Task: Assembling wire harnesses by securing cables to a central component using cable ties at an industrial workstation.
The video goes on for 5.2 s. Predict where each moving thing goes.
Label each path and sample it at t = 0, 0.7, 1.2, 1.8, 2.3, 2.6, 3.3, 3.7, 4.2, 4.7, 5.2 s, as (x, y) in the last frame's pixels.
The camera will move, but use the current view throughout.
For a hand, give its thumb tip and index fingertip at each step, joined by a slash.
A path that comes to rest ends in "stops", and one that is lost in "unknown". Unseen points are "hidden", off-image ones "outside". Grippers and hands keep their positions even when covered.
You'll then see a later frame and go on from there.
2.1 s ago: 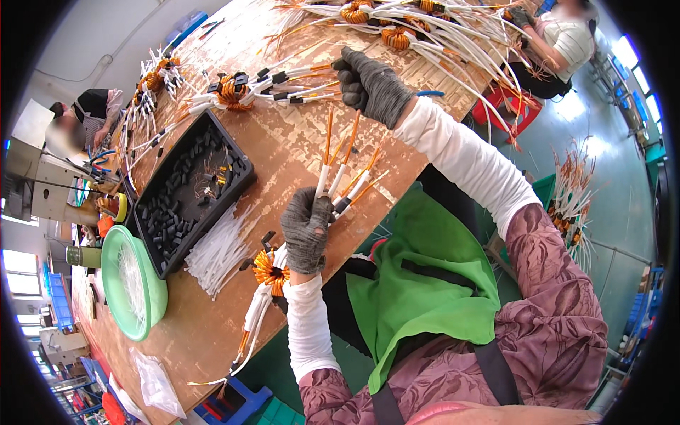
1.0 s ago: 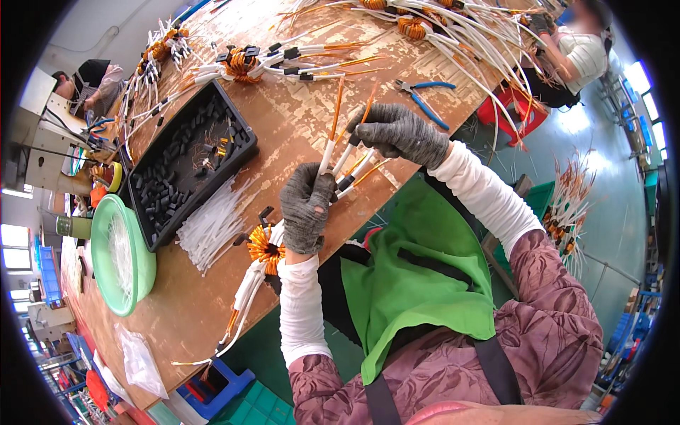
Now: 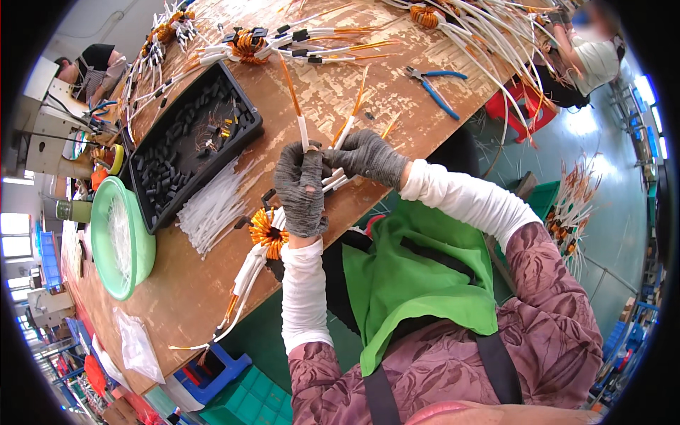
copper toroidal coil with white-sleeved leads: (270, 232) (272, 236) (271, 236) (272, 236) (269, 239) (275, 233) (301, 219) stops
short black sleeve: hidden (353, 162) hidden hidden hidden hidden (361, 150) (360, 144) stops
short black sleeve: (370, 116) (360, 85) (351, 62) (339, 115) (328, 138) (323, 151) (344, 137) (349, 134) stops
small bunch of white cable ties: hidden hidden hidden hidden hidden hidden hidden hidden (189, 217) (191, 171) (341, 143)
left hand: (316, 151)/(319, 150) (337, 158)/(336, 157) (338, 155)/(341, 155) (337, 156)/(337, 155) (331, 161)/(326, 152) (284, 232)/(243, 214) (324, 240)/(292, 213) (224, 246)/(211, 235) (195, 233)/(189, 227) (200, 214)/(201, 200) (302, 215)/(324, 205)
right hand: (328, 157)/(332, 158) (367, 46)/(352, 40) (367, 49)/(355, 43) (352, 110)/(334, 98) (324, 144)/(329, 137) (320, 146)/(326, 147) (341, 119)/(348, 131) (433, 106)/(431, 118) (436, 138)/(435, 146) (327, 197)/(319, 194) (343, 142)/(328, 156)

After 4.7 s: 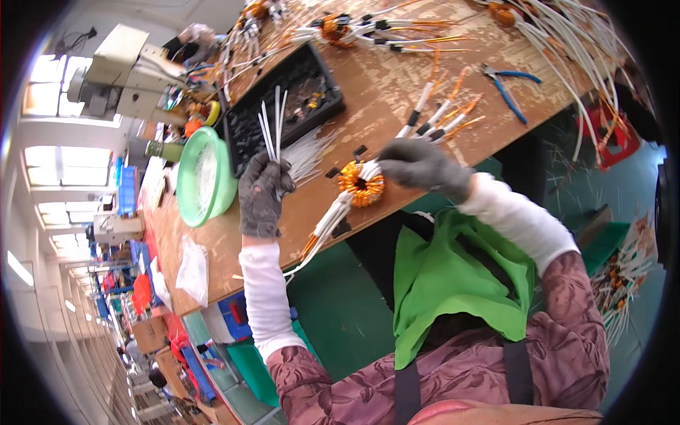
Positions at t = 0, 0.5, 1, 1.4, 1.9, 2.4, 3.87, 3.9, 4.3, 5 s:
small bunch of white cable ties: (273, 130) (402, 123) (465, 98) (448, 161) (464, 138) (448, 119) (435, 135) (435, 135) (445, 142) (444, 150)
white cable tie: hidden hidden (392, 147) (424, 153) (342, 185) (328, 187) (388, 120) (388, 121) (415, 160) (418, 146)
left hand: (276, 164)/(279, 154) (360, 180)/(384, 176) (406, 196)/(418, 194) (439, 199)/(441, 198) (365, 172)/(366, 165) (346, 176)/(351, 170) (403, 129)/(409, 130) (402, 130)/(409, 130) (413, 159)/(417, 149) (422, 167)/(428, 153)
right hand: (383, 169)/(381, 166) (403, 123)/(390, 133) (463, 104)/(446, 102) (439, 184)/(436, 180) (451, 140)/(447, 145) (437, 118)/(432, 137) (425, 154)/(422, 157) (425, 154)/(423, 157) (435, 154)/(427, 161) (431, 171)/(427, 164)

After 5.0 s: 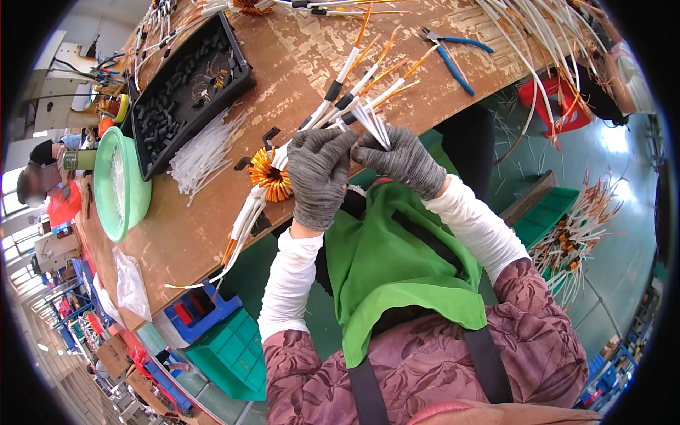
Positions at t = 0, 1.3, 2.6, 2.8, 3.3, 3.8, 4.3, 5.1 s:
copper toroidal coil with white-sleeved leads: (273, 174) (280, 176) (272, 173) (270, 178) (278, 173) (274, 175) (283, 170) (259, 174)
small bunch of white cable ties: (374, 127) (406, 102) (380, 99) (389, 103) (413, 112) (398, 168) (374, 155) (388, 71)
white cable tie: (341, 125) (359, 154) (355, 183) (358, 177) (365, 163) (372, 150) (374, 187) (392, 167)
white cable tie: hidden (274, 130) (357, 118) (369, 118) (369, 139) (370, 164) (341, 179) (362, 169)
left hand: (348, 149)/(354, 133) (311, 124)/(312, 123) (345, 113)/(348, 99) (353, 111)/(355, 97) (388, 130)/(388, 118) (357, 138)/(362, 114) (299, 173)/(272, 148) (329, 121)/(315, 100)
right hand: (359, 154)/(353, 145) (391, 128)/(387, 112) (375, 119)/(373, 126) (389, 116)/(379, 126) (400, 132)/(395, 130) (389, 182)/(384, 186) (393, 155)/(395, 148) (384, 89)/(388, 96)

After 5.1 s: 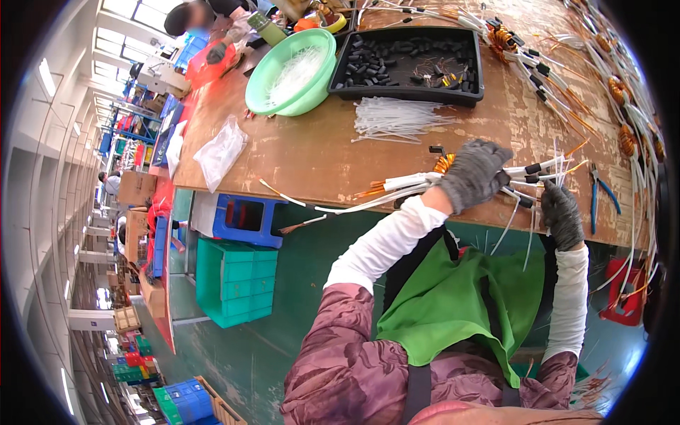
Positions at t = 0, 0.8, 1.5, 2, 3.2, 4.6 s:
copper toroidal coil with white-sleeved leads: (449, 170) (453, 175) (449, 174) (451, 179) (463, 179) (480, 189)
short black sleeve: (533, 168) (528, 153) (529, 161) (531, 163) (540, 167) (533, 163)
small bunch of white cable ties: (559, 175) (564, 190) (560, 202) (561, 197) (566, 214) (569, 189)
white cable tie: (529, 239) (527, 240) (528, 239) (527, 249) (531, 256) (525, 240)
white cable tie: (506, 226) (504, 229) (503, 227) (495, 247) hidden (504, 227)
left hand: (511, 177)/(511, 155) (521, 162)/(513, 161) (521, 167)/(517, 156) (549, 212)/(549, 190) (545, 211)/(546, 203) (499, 147)/(498, 147)
right hand: (549, 184)/(547, 191) (543, 197)/(542, 197) (552, 213)/(538, 216) (557, 211)/(545, 210) (555, 225)/(539, 227) (559, 195)/(546, 199)

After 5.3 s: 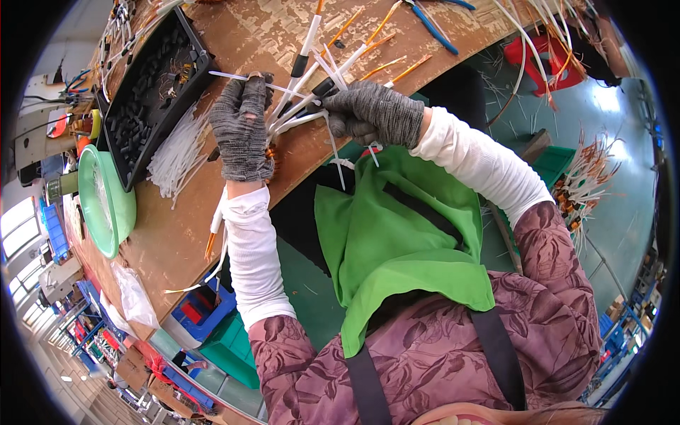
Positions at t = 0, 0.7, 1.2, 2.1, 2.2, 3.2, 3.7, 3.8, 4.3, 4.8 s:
copper toroidal coil with white-sleeved leads: (261, 159) (256, 161) (240, 165) (241, 166) (241, 167) (243, 170) (249, 167) (246, 166) (247, 177) (221, 176)
short black sleeve: (300, 66) (299, 66) (298, 67) (298, 68) (298, 68) (303, 66) (307, 67) (304, 67) (307, 75) (278, 66)
small bunch of white cable ties: (336, 76) (343, 83) (339, 84) (342, 83) (346, 89) (372, 108) (411, 25) (406, 21) (382, 36) (354, 55)
white cable tie: (335, 152) (333, 151) (333, 153) (333, 156) (335, 157) (345, 160) (351, 159) (347, 158) (334, 155) (319, 153)
white cable tie: (258, 83) (307, 102) (310, 110) (320, 114) (319, 115) (339, 123) (369, 120) (366, 119) (341, 128) (315, 139)
left hand: (259, 78)/(263, 76) (284, 100)/(296, 89) (295, 105)/(293, 91) (316, 117)/(317, 102) (315, 125)/(316, 105) (330, 103)/(321, 95) (332, 94)/(325, 88) (330, 92)/(323, 86) (340, 104)/(322, 94) (291, 113)/(281, 96)
right hand: (329, 104)/(327, 115) (330, 110)/(326, 119) (331, 110)/(329, 121) (333, 108)/(330, 118) (332, 121)/(331, 123) (360, 145)/(367, 145) (404, 56)/(388, 41) (394, 48)/(374, 44) (366, 72)/(362, 75) (341, 82)/(327, 86)

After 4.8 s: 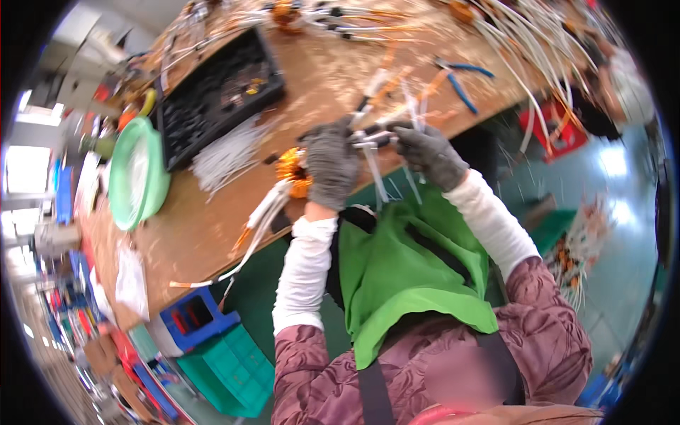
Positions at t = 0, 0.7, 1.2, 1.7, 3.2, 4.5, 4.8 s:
copper toroidal coil with white-sleeved leads: (296, 172) (322, 169) (323, 168) (328, 167) (304, 169) (327, 168) (310, 174)
short black sleeve: (362, 104) (372, 107) (380, 110) hidden (378, 111) (392, 108) (370, 114)
small bunch of white cable ties: (416, 112) (432, 115) (424, 102) hidden (416, 121) (451, 131) (450, 158)
white cable tie: hidden hidden hidden hidden (423, 185) (430, 190) (403, 188)
white cable tie: (378, 178) hidden hidden hidden (389, 182) hidden (379, 200)
white cable tie: (373, 170) hidden hidden hidden (384, 180) hidden (391, 184)
white cable tie: hidden hidden hidden hidden (393, 140) hidden (410, 141)
left hand: (359, 145)/(355, 129) (386, 128)/(383, 115) (416, 142)/(413, 135) (397, 136)/(399, 132) (383, 133)/(389, 123) (417, 149)/(419, 135) (389, 150)/(379, 127)
right hand: (404, 129)/(391, 131) (428, 132)/(421, 137) (426, 143)/(417, 130) (424, 142)/(418, 155) (404, 138)/(399, 152) (426, 160)/(419, 159) (417, 187)/(423, 189)

